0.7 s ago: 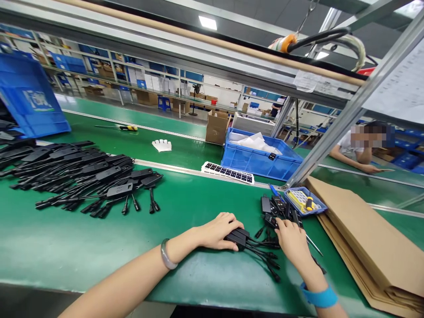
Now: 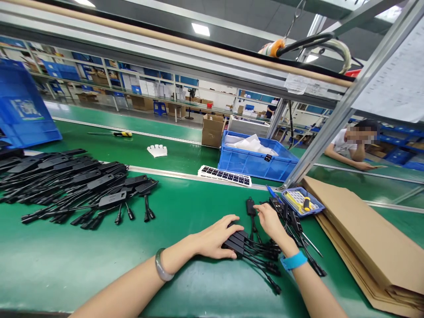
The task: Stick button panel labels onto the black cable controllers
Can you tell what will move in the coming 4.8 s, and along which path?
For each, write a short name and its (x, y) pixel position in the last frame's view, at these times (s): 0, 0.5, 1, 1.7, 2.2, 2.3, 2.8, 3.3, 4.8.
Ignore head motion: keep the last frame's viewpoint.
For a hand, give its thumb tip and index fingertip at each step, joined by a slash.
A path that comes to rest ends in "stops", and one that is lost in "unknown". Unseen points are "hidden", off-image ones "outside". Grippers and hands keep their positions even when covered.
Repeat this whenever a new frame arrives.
bunch of black cable controllers: (238, 243) (240, 243) (235, 239) outside outside outside outside hidden hidden
bunch of black cable controllers: (289, 218) (289, 218) (289, 218) (289, 218) (289, 218) (289, 218) (289, 218) (275, 216) (233, 234)
left hand: (237, 261)/(245, 229) (236, 261)/(245, 228) (225, 255)/(236, 211) (231, 234)/(231, 209) (232, 242)/(231, 215) (232, 242)/(231, 215) (237, 241)/(234, 217) (236, 245)/(234, 217) (233, 254)/(236, 222)
right hand: (259, 211)/(252, 207) (258, 206)/(250, 198) (233, 254)/(237, 219) outside outside outside outside (277, 230)/(284, 214) (246, 237)/(246, 239)

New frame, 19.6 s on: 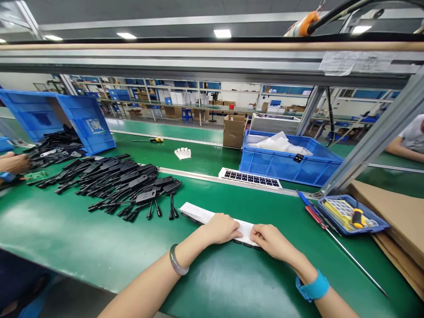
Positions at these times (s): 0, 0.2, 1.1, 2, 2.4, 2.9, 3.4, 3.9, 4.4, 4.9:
white sheet of button panel labels: (235, 228) (234, 227) (233, 225) (232, 219) (228, 218) (241, 208) (233, 190) stops
black cable controller: (172, 186) (172, 186) (172, 186) (172, 186) (172, 186) (172, 186) (172, 186) (179, 176) (240, 223) (253, 234)
black button panel label: hidden hidden hidden hidden hidden (276, 217) (297, 199) (281, 204) (263, 218) (254, 232)
black button panel label: hidden hidden hidden hidden hidden (266, 215) (250, 188) stops
left hand: (242, 236)/(233, 234) (242, 232)/(233, 234) (224, 225)/(223, 227) (207, 217)/(207, 215) (199, 214)/(198, 212) (207, 197)/(205, 184) (195, 191)/(191, 180) (182, 183)/(177, 177) (248, 226)/(243, 216) (256, 247)/(254, 225)
right hand: (253, 234)/(254, 243) (255, 234)/(256, 240) (256, 227)/(258, 234) (263, 222)/(264, 228) (264, 222)/(268, 227) (281, 205)/(280, 207) (303, 200)/(306, 203) (290, 203)/(291, 204) (273, 210)/(271, 212) (257, 218)/(260, 221)

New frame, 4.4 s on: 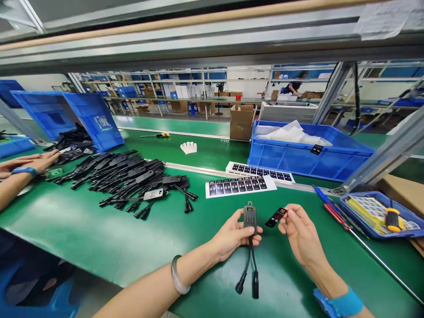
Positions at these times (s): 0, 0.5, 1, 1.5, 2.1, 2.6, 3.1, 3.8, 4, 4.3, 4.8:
black cable controller: (250, 223) (263, 234) (263, 235) (265, 236) (264, 236) (257, 226) (258, 222) (313, 214) stops
black button panel label: (276, 217) (265, 232) (265, 233) (265, 233) (265, 234) (257, 225) (258, 221) (312, 214) stops
black button panel label: (262, 183) (262, 183) (262, 183) (262, 183) (262, 183) (262, 183) (262, 183) (262, 183) (262, 183) (278, 186) (273, 218)
left hand: (259, 227)/(253, 215) (269, 251)/(265, 225) (269, 247)/(266, 226) (270, 250)/(267, 226) (268, 247)/(266, 227) (256, 222)/(260, 219) (255, 219)/(261, 212) (239, 213)/(240, 199) (240, 214)/(239, 200) (236, 212)/(236, 195) (169, 179)/(170, 171)
right hand: (288, 210)/(285, 211) (268, 219)/(272, 221) (266, 220)/(270, 223) (265, 220)/(270, 223) (266, 219)/(270, 215) (252, 240)/(254, 209) (257, 226)/(258, 206) (276, 190)/(273, 188) (268, 187)/(268, 188) (291, 184)/(291, 186) (286, 206)/(285, 207)

